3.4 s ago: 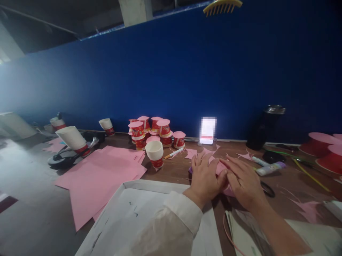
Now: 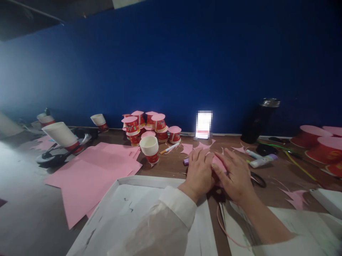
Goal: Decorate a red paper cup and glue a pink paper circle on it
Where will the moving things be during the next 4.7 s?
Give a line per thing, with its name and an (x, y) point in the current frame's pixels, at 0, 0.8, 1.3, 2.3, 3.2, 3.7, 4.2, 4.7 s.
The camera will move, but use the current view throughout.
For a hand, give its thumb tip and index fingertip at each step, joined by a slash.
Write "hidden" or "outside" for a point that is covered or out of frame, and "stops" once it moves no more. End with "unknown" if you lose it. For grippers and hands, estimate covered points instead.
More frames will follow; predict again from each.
left hand: (214, 168)/(214, 154) (213, 173)/(211, 149) (215, 172)/(211, 150) (215, 169)/(213, 151) (214, 167)/(210, 150) (215, 167)/(210, 151) (215, 169)/(211, 151) (216, 174)/(204, 147)
right hand: (214, 164)/(216, 153) (219, 165)/(226, 148) (218, 163)/(223, 152) (219, 165)/(219, 152) (219, 165)/(223, 152) (219, 165)/(223, 153) (219, 165)/(221, 151) (221, 166)/(227, 149)

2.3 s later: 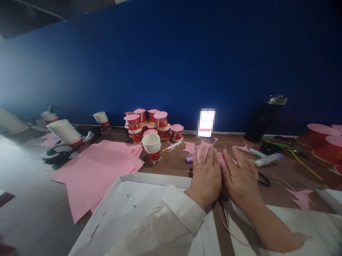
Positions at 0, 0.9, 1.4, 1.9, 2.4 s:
left hand: (218, 167)/(216, 150) (217, 166)/(213, 149) (218, 165)/(213, 149) (218, 167)/(214, 150) (219, 172)/(207, 145)
right hand: (222, 163)/(222, 150) (222, 164)/(227, 150) (222, 163)/(227, 151) (222, 163)/(225, 150) (224, 164)/(230, 147)

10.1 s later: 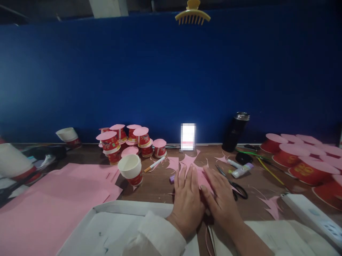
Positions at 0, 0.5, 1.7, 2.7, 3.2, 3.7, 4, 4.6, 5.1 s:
left hand: (196, 188)/(195, 168) (198, 188)/(195, 170) (201, 188)/(198, 167) (199, 189)/(198, 168) (207, 191)/(197, 164) (203, 149)/(199, 140) (200, 162)/(192, 149) (188, 178)/(185, 163) (197, 179)/(191, 165)
right hand: (202, 187)/(202, 168) (202, 186)/(202, 169) (201, 184)/(203, 165) (203, 184)/(205, 165) (213, 180)/(213, 162) (220, 176)/(218, 165) (217, 177)/(216, 165) (211, 181)/(210, 166) (205, 182)/(205, 168)

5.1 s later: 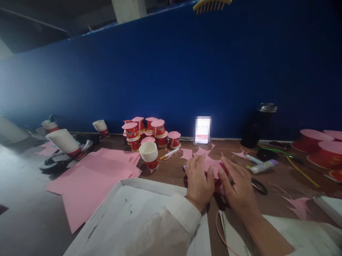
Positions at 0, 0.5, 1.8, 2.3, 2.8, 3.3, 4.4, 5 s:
left hand: (211, 167)/(205, 155) (211, 168)/(206, 155) (213, 166)/(214, 159) (214, 166)/(214, 159) (213, 168)/(212, 153) (214, 169)/(212, 156) (213, 170)/(208, 155) (213, 169)/(209, 156)

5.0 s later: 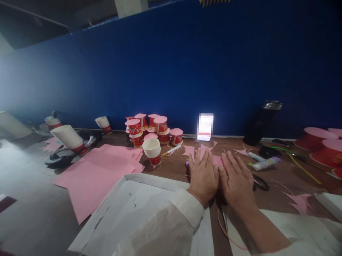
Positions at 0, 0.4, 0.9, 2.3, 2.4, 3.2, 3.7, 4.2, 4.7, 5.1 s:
red paper cup with pink paper circle: (219, 166) (219, 169) (221, 168) (217, 164) (221, 166) (232, 163) (226, 163) stops
left hand: (215, 166)/(211, 153) (213, 164)/(209, 148) (217, 166)/(214, 151) (217, 170)/(210, 148) (217, 172)/(214, 151) (235, 186)/(207, 145) (229, 165)/(222, 157) (222, 163)/(216, 155) (223, 164)/(208, 150) (224, 166)/(210, 149)
right hand: (220, 167)/(221, 152) (224, 167)/(228, 151) (225, 167)/(226, 151) (243, 168)/(251, 150) (245, 166)/(243, 152) (242, 159)/(234, 156) (236, 160)/(228, 158) (235, 161)/(225, 157) (224, 165)/(224, 151) (233, 161)/(229, 154)

